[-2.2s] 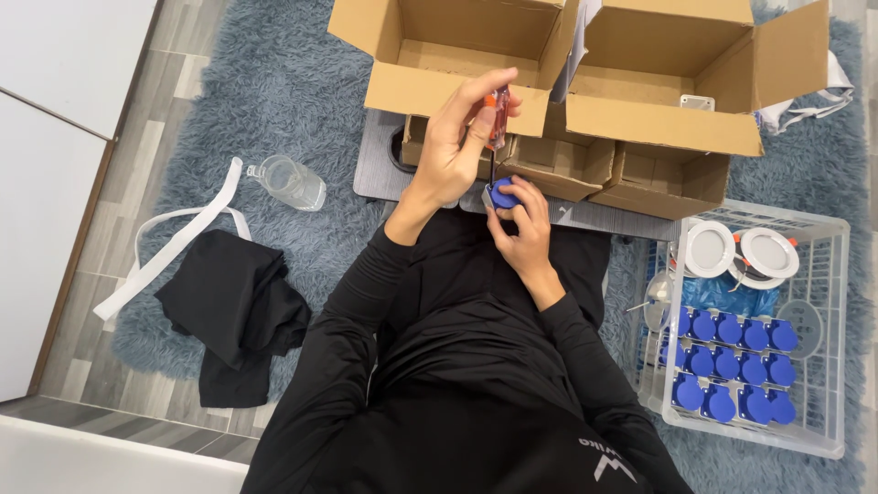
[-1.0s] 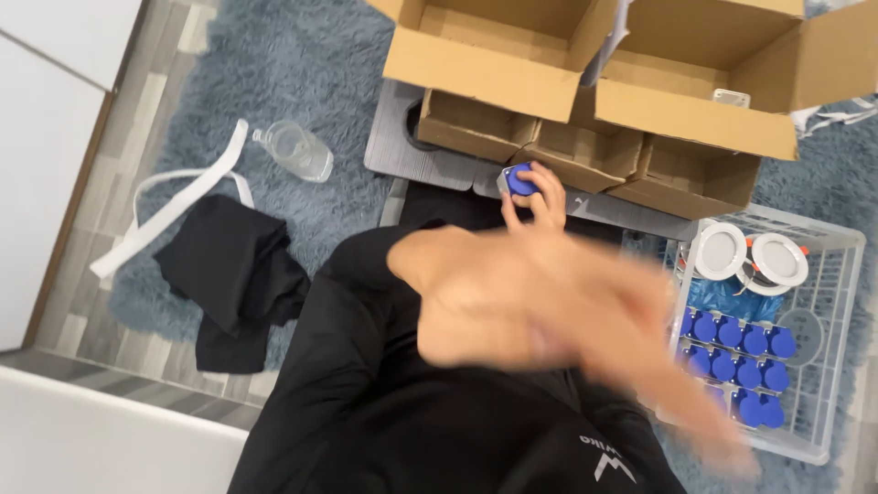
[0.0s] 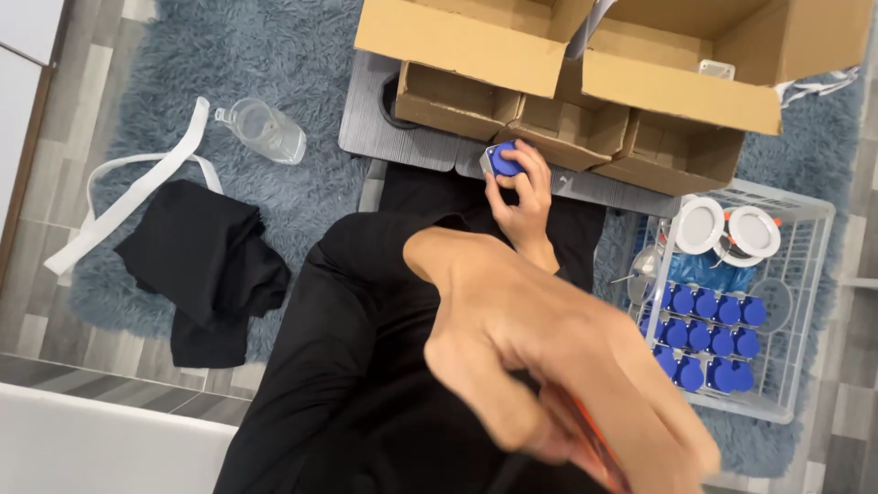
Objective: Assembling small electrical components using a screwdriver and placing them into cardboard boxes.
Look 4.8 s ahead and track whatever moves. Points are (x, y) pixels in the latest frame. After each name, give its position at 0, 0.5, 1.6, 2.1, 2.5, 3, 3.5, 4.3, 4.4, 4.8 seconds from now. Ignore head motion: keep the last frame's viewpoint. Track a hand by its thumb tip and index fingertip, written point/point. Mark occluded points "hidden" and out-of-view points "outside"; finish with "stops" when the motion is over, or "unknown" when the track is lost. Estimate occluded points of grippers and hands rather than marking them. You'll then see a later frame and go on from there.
orange-handled screwdriver: (583, 432) (526, 322) hidden hidden (535, 224) stops
assembled blue and white socket: (502, 159) (504, 154) (506, 204) (505, 194) (494, 205) (498, 195) (508, 204) (513, 207) (510, 207) (503, 200)
left hand: (538, 414)/(657, 475) (554, 348)/(531, 325) (477, 177)/(502, 178) (490, 202)/(497, 161) (484, 184)/(503, 179) (492, 194)/(501, 167) (499, 211)/(498, 194) (497, 208)/(498, 196) (497, 207)/(503, 184) (496, 195)/(510, 168)
right hand: (487, 175)/(501, 189) (490, 172)/(515, 155) (493, 225)/(521, 184) (503, 223)/(528, 170) (496, 232)/(511, 182) (497, 223)/(516, 169) (500, 223)/(519, 182) (507, 226)/(523, 186) (503, 226)/(523, 181) (491, 222)/(516, 171)

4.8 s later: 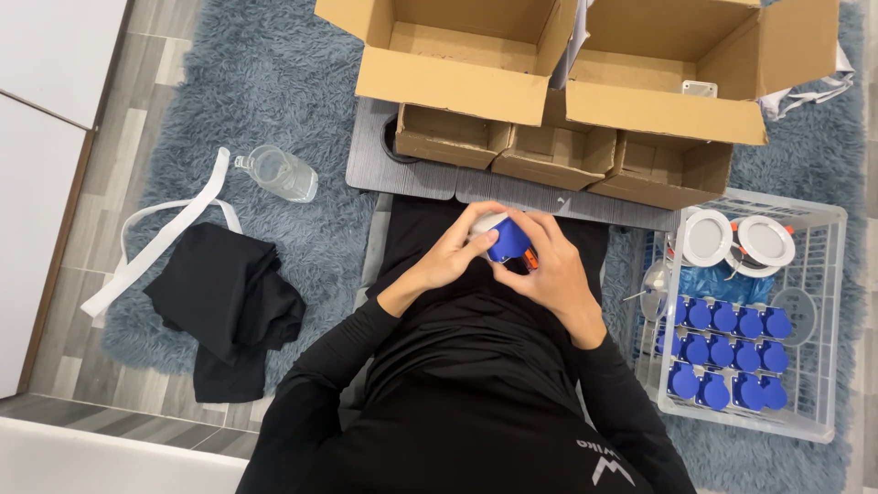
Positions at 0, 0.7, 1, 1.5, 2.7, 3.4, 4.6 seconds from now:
assembled blue and white socket: (502, 237) (500, 229) (492, 224) (499, 236) (515, 227) stops
left hand: (495, 234)/(507, 207) (480, 228)/(497, 198) (505, 250)/(495, 198) (482, 226)/(500, 210) (502, 243)/(513, 198) stops
right hand: (492, 259)/(511, 210) (494, 251)/(525, 222) (503, 262)/(522, 209) (503, 263)/(519, 212) (518, 253)/(533, 196) (512, 258)/(535, 202) (518, 245)/(534, 205)

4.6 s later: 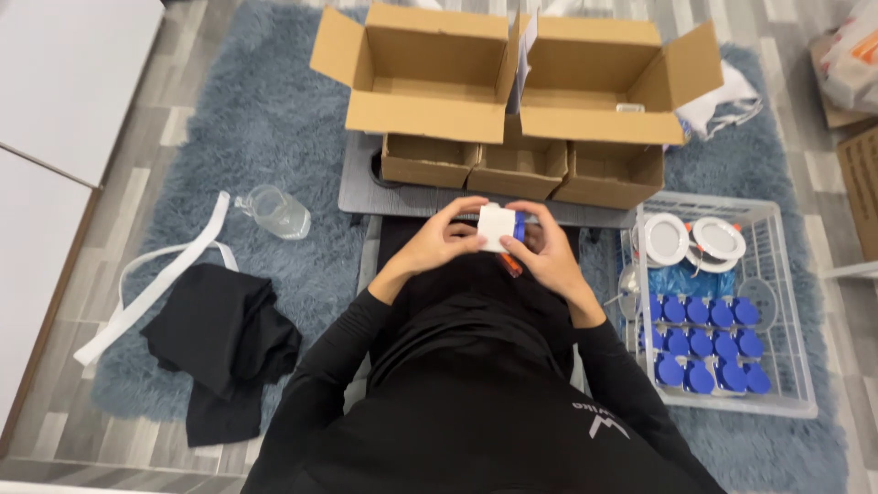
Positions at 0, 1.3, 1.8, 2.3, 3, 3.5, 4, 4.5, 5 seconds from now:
assembled blue and white socket: (499, 228) (613, 231) (762, 368) (741, 402) hidden hidden hidden hidden hidden
blue socket cover with black terminal block: hidden hidden hidden hidden hidden (439, 102) (413, 167) (427, 187) (438, 189)
right hand: (501, 243)/(510, 208) (576, 258)/(592, 220) (756, 362)/(781, 370) (724, 389)/(734, 385) (644, 225)/(649, 208) (539, 126)/(543, 104) (533, 140)/(531, 135) (603, 127)/(609, 131) (589, 145)/(588, 129)

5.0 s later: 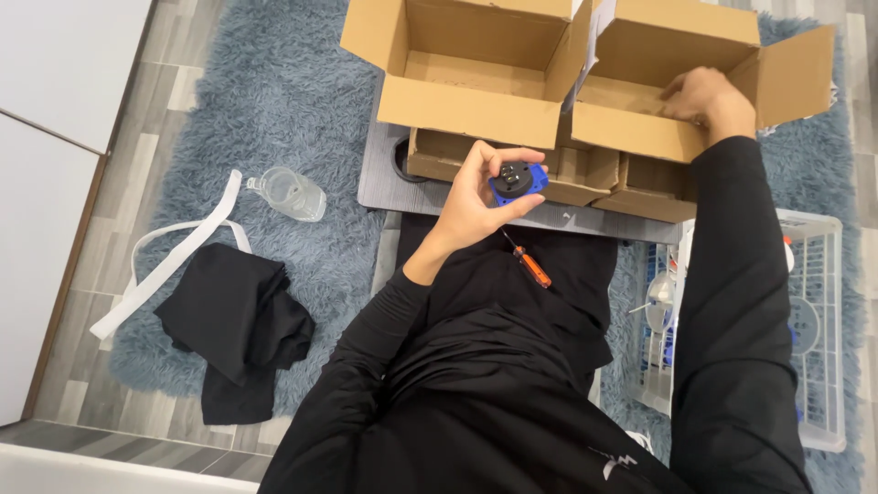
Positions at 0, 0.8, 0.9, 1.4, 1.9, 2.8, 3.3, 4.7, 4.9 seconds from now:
blue socket cover with black terminal block: (517, 180) (471, 183) (478, 193) (531, 217) (479, 185) (533, 224) (533, 221) (511, 223) (532, 224)
white socket housing: hidden (595, 176) (556, 200) (547, 222) (528, 226) (531, 241) (528, 238) (519, 211) (537, 213)
left hand: (533, 207)/(491, 176) (479, 196)/(453, 170) (491, 212)/(468, 172) (545, 244)/(539, 196) (503, 202)/(478, 151) (543, 246)/(549, 212) (538, 243)/(541, 213) (535, 239)/(530, 199) (557, 246)/(548, 205)
right hand: (669, 120)/(669, 100) (584, 208)/(629, 145) (550, 228)/(576, 171) (525, 248)/(547, 192) (527, 252)/(543, 198) (526, 259)/(548, 194) (528, 250)/(554, 195) (560, 152)/(563, 161) (543, 149)/(556, 167)

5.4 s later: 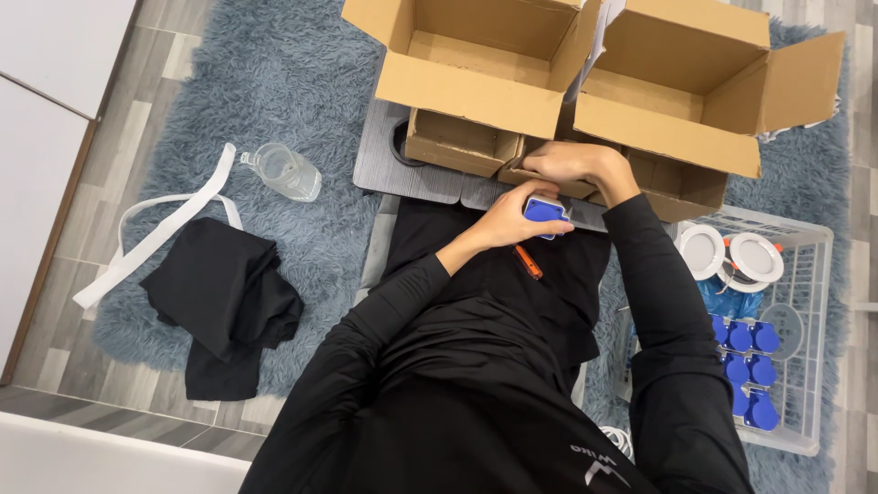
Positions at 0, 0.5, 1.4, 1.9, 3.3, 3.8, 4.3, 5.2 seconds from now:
blue socket cover with black terminal block: (543, 214) (545, 213) (545, 215) (540, 212) (474, 217) (483, 221) (514, 250) (490, 186)
white socket housing: (547, 204) (549, 202) (549, 204) (550, 223) (493, 230) (500, 231) (517, 233) (485, 200)
small gray plug cap: hidden hidden hidden (601, 158) (509, 228) (517, 228) hidden hidden
left hand: (568, 231)/(557, 191) (568, 235)/(555, 188) (567, 235)/(553, 188) (564, 225)/(554, 194) (493, 207)/(500, 197) (513, 230)/(506, 202) (534, 262)/(524, 221) (503, 213)/(497, 166)
right hand: (521, 162)/(532, 182) (541, 165)/(570, 167) (542, 160)/(540, 168) (594, 164)/(584, 151) (513, 231)/(510, 216) (518, 235)/(519, 228) (538, 221)/(528, 234) (519, 258)/(516, 246)

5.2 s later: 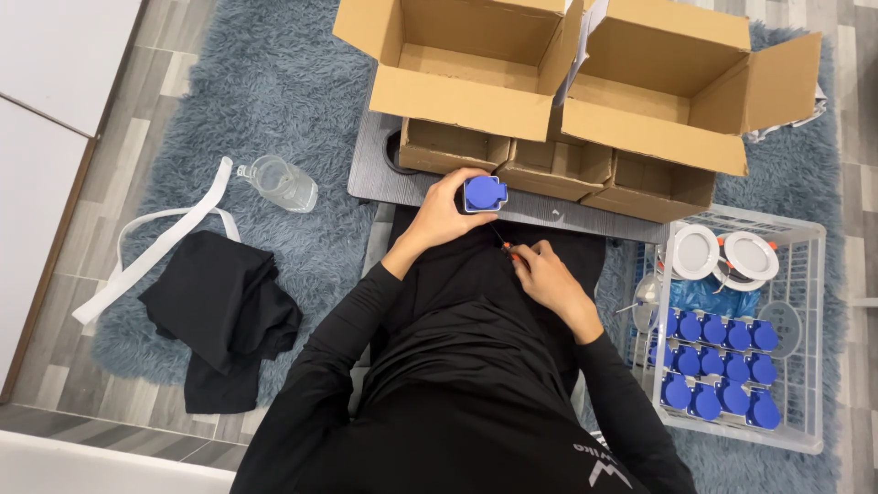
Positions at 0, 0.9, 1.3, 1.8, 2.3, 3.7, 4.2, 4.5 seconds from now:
orange-handled screwdriver: (510, 250) (618, 225) (550, 157) (538, 155) (599, 152) (611, 163) (598, 150) hidden
blue socket cover with black terminal block: (483, 193) (497, 203) (499, 202) (502, 202) (502, 202) (502, 202) (501, 210) (503, 211)
white socket housing: (479, 207) (488, 215) (489, 213) (496, 216) (496, 216) (496, 216) (500, 222) (501, 224)
small metal screw: hidden hidden hidden hidden (466, 152) (476, 181) (522, 197) hidden
left hand: (497, 220)/(489, 174) (501, 230)/(489, 187) (501, 227)/(488, 187) (468, 175)/(459, 150) (468, 162)/(472, 147) (474, 191)/(482, 171) (505, 233)/(511, 191) (506, 231)/(504, 204)
right hand: (515, 264)/(512, 252) (647, 223)/(657, 204) (556, 157)/(572, 134) (539, 157)/(557, 134) (621, 145)/(660, 132) (615, 165)/(667, 135) (632, 119)/(673, 93) unknown

